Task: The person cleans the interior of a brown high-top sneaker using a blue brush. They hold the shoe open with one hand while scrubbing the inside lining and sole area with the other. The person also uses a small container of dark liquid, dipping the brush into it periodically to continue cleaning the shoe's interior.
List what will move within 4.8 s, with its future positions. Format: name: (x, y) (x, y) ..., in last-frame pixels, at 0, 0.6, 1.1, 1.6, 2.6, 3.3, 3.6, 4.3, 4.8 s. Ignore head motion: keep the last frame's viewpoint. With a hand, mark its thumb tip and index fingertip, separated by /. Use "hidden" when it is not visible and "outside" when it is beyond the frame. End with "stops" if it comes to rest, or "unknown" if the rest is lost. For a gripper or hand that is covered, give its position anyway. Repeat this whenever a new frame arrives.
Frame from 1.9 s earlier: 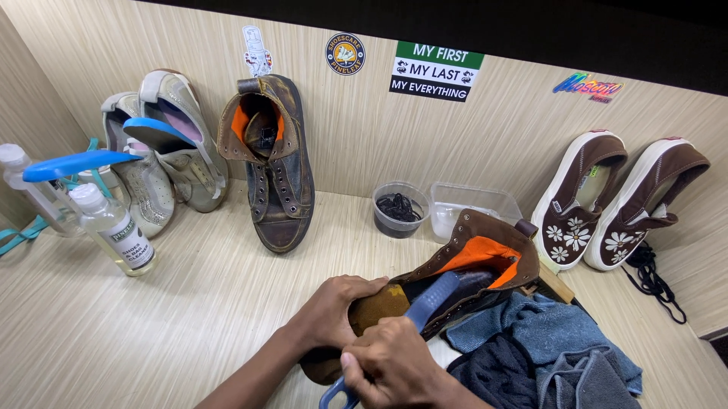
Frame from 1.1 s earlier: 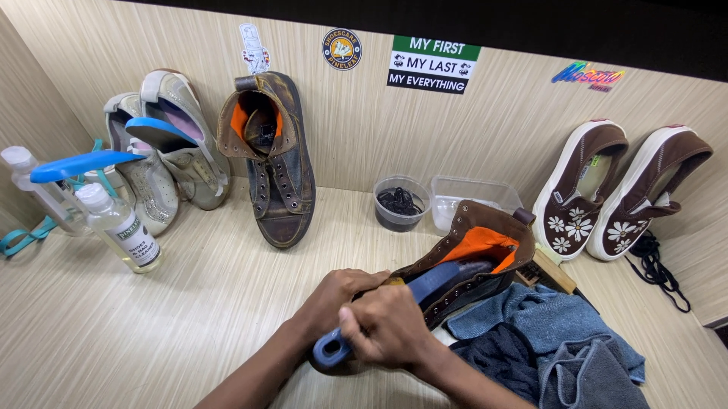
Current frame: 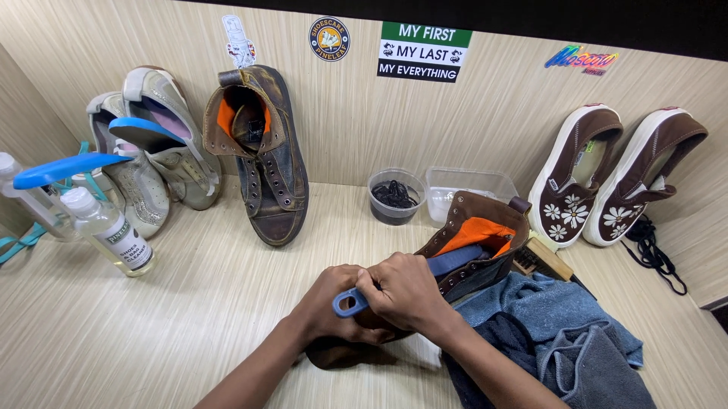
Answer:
blue long-handled brush: (415, 273) (414, 282) (412, 284) (415, 286) (413, 300) (420, 290) (414, 300) (415, 323) (419, 290)
left hand: (389, 335)/(375, 307) (373, 314)/(372, 302) (378, 313)/(392, 268) (381, 328)/(391, 269) (376, 319)/(388, 272) (395, 351)/(405, 288) (394, 318)/(408, 280) (399, 337)/(410, 278) (402, 351)/(407, 279)
right hand: (361, 274)/(389, 294) (339, 296)/(372, 309) (339, 299)/(370, 319) (358, 299)/(373, 315) (361, 323)/(381, 340) (375, 303)/(393, 313) (368, 324)/(383, 337) (373, 354)/(401, 367) (383, 296)/(402, 318)

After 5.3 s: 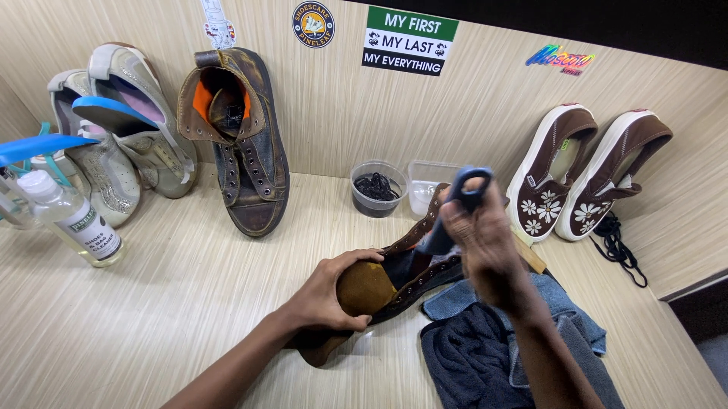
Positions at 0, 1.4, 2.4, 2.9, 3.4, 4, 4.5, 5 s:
blue long-handled brush: (450, 218) (498, 196) (499, 188) (505, 180) (516, 181) (476, 239) (453, 238) (453, 235)
left hand: (368, 319)/(384, 261) (360, 313)/(381, 261) (359, 312)/(379, 262) (358, 313)/(378, 262) (359, 313)/(380, 260) (360, 312)/(383, 253) (363, 314)/(374, 228) (366, 317)/(387, 248)
right hand: (447, 211)/(457, 197) (534, 196)/(541, 215) (521, 197)/(546, 200) (526, 190)/(553, 185) (554, 191)/(554, 204) (504, 210)/(532, 214) (482, 204)/(504, 188) (476, 214)/(496, 202)

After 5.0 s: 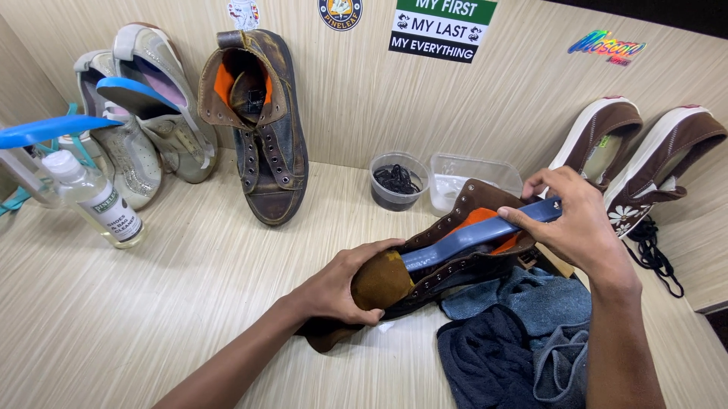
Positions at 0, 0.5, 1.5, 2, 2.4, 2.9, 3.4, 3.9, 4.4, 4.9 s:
blue long-handled brush: (475, 233) (486, 234) (512, 228) (480, 241) (482, 241) (487, 213) (518, 222) (493, 235) (475, 229) (476, 228)
left hand: (381, 313)/(406, 243) (386, 316)/(406, 244) (384, 316)/(408, 244) (385, 318)/(409, 244) (382, 315)/(399, 231) (377, 309)/(399, 236) stops
right hand: (501, 212)/(525, 200) (529, 254)/(522, 211) (553, 206)/(562, 196) (512, 223)/(533, 217) (510, 226)/(540, 198) (561, 166)/(557, 171) (585, 184)/(589, 184) (550, 204)/(556, 207) (534, 196)/(547, 211) (531, 197)/(539, 209)

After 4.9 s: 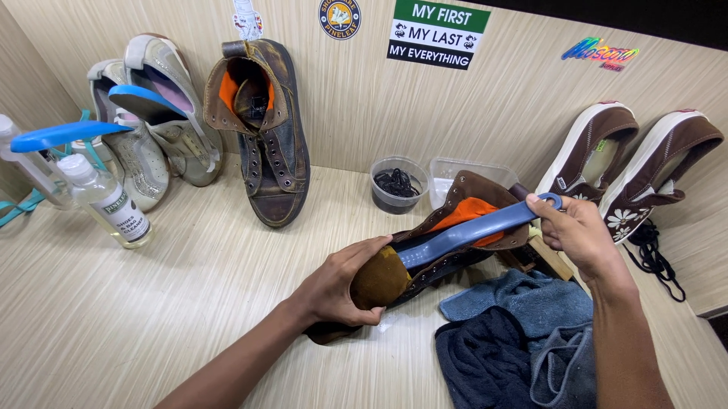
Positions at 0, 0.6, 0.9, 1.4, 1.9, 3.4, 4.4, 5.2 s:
blue long-handled brush: (473, 229) (482, 226) (480, 225) (514, 214) (486, 221) (471, 225) (494, 199) (475, 219)
left hand: (379, 309)/(391, 238) (382, 310)/(393, 235) (381, 309)/(394, 239) (383, 312)/(393, 239) (396, 320)/(403, 260) (392, 312)/(401, 258) stops
right hand: (528, 199)/(536, 211) (564, 186)/(554, 210) (561, 186)/(551, 199) (606, 177)/(592, 201) (567, 181)/(561, 200) (503, 198)/(517, 200) (545, 160)/(553, 174) (506, 190)/(533, 200)

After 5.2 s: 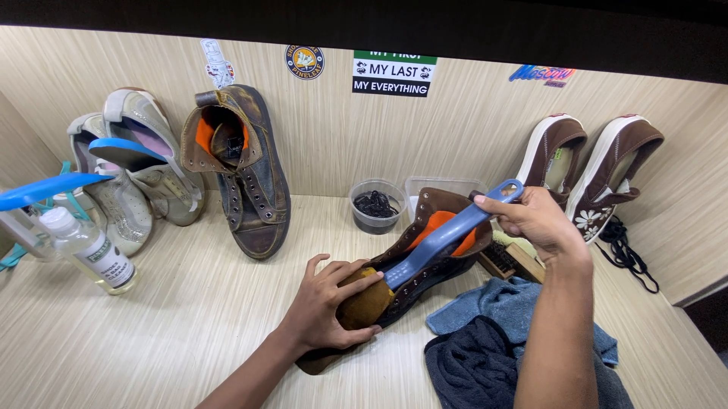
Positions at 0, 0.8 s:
right hand: (475, 202)/(501, 210) (477, 190)/(487, 198)

